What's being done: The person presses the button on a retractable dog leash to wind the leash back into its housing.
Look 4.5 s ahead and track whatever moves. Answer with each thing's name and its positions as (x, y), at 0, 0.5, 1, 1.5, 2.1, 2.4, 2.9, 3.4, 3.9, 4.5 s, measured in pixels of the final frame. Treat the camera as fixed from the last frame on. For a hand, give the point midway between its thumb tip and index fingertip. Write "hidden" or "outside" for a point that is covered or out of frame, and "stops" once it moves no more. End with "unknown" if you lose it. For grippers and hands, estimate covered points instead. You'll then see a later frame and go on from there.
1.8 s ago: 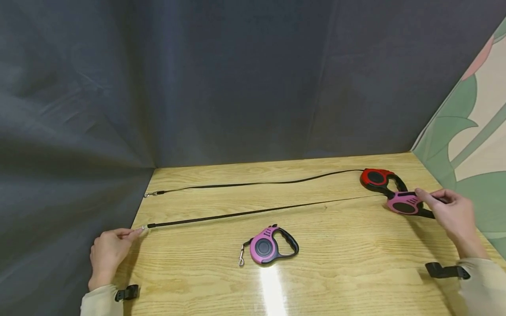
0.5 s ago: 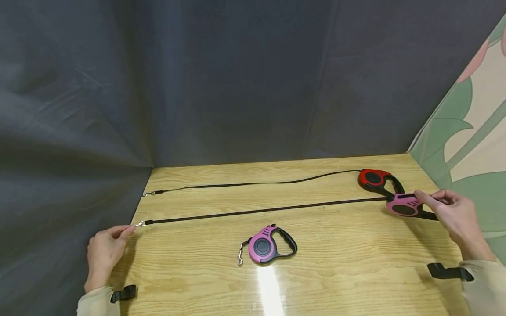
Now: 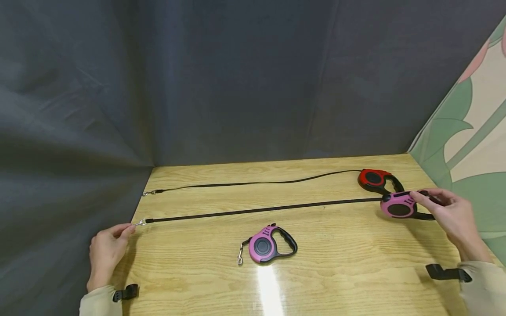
pink retractable dog leash: (400, 206) (393, 207) (388, 209) (383, 209) (382, 208) (380, 209) (379, 209) (375, 209) (373, 209) (371, 208)
left hand: (138, 227) (138, 226) (139, 226) (142, 226) (145, 225) (145, 225) (145, 225) (146, 226) stops
right hand: (418, 195) (413, 196) (409, 198) (404, 198) (402, 197) (400, 198) (398, 198) (395, 198) (393, 198) (391, 196)

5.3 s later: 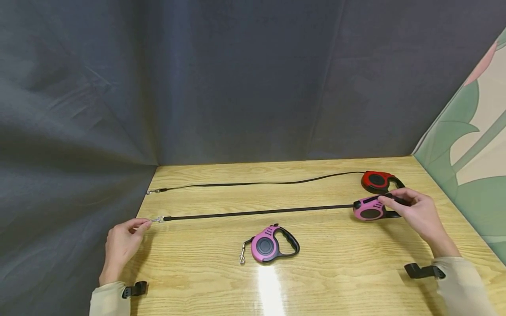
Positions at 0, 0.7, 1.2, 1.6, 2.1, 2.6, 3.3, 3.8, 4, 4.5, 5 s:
pink retractable dog leash: (371, 210) (364, 210) (362, 211) (361, 210) (361, 211) (360, 211) (357, 211) (355, 211) (353, 211) (351, 211) (348, 212)
left hand: (154, 223) (156, 223) (156, 223) (159, 223) (160, 223) (160, 223) (161, 222) (164, 223) (166, 223) (170, 224) (171, 224)
right hand: (390, 198) (384, 198) (381, 199) (380, 198) (380, 198) (379, 198) (376, 199) (373, 199) (372, 198) (370, 198) (366, 198)

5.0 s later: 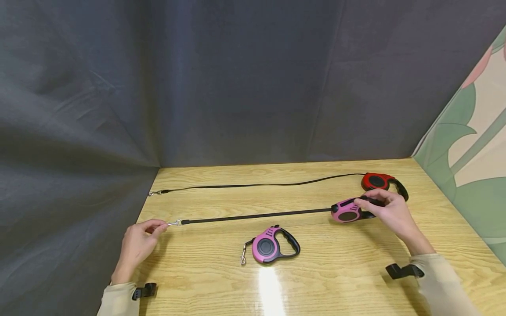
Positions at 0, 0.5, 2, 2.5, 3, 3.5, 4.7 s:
pink retractable dog leash: (348, 212) (346, 213) (339, 211) (336, 211) (334, 211) (331, 211) (329, 213)
left hand: (173, 225) (174, 226) (179, 228) (180, 229) (181, 229) (183, 230) (186, 230)
right hand: (366, 200) (364, 200) (356, 199) (352, 198) (349, 199) (346, 199) (345, 201)

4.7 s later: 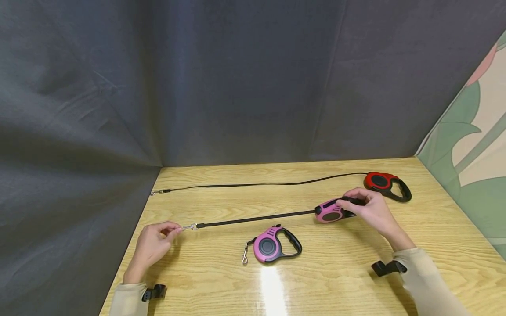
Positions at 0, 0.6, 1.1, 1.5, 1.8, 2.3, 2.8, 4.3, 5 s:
pink retractable dog leash: (331, 212) (329, 213) (326, 214) (325, 214) (322, 215) (318, 215) (315, 215) (308, 217) (305, 218)
left hand: (187, 229) (190, 230) (191, 230) (192, 230) (193, 231) (195, 231) (199, 233) (204, 235) (209, 235)
right hand: (347, 200) (345, 200) (341, 202) (340, 202) (337, 204) (332, 204) (329, 204) (322, 207) (320, 208)

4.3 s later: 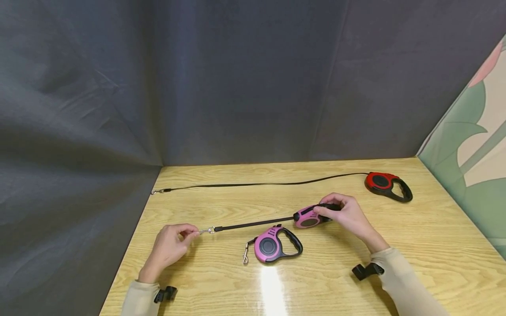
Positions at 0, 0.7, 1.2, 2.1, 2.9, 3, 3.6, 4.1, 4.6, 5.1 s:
pink retractable dog leash: (309, 218) (306, 218) (303, 218) (298, 219) (295, 219) (295, 219) (294, 219) (292, 219) (290, 219) (287, 221)
left hand: (204, 234) (209, 235) (212, 235) (214, 235) (215, 235) (216, 235) (217, 236) (219, 235) (222, 235) (224, 235)
right hand: (323, 207) (321, 208) (318, 208) (311, 210) (309, 209) (309, 209) (308, 209) (306, 209) (303, 210) (301, 211)

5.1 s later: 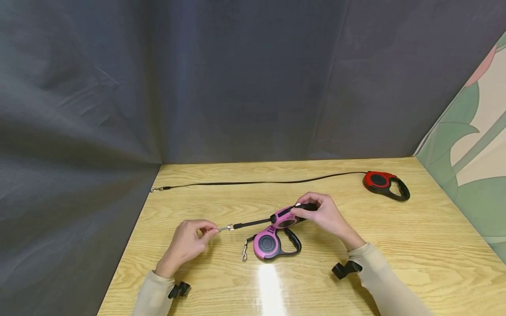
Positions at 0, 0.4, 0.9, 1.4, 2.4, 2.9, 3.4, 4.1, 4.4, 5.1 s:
pink retractable dog leash: (286, 219) (284, 219) (281, 220) (280, 221) (275, 222) (273, 223) (273, 221) (266, 213) (262, 207) (257, 201)
left hand: (224, 232) (226, 233) (228, 234) (231, 234) (238, 236) (240, 237) (242, 235) (261, 216) (255, 215) (254, 203)
right hand: (300, 209) (298, 210) (295, 212) (293, 213) (288, 215) (286, 216) (286, 211) (282, 198) (280, 194) (279, 200)

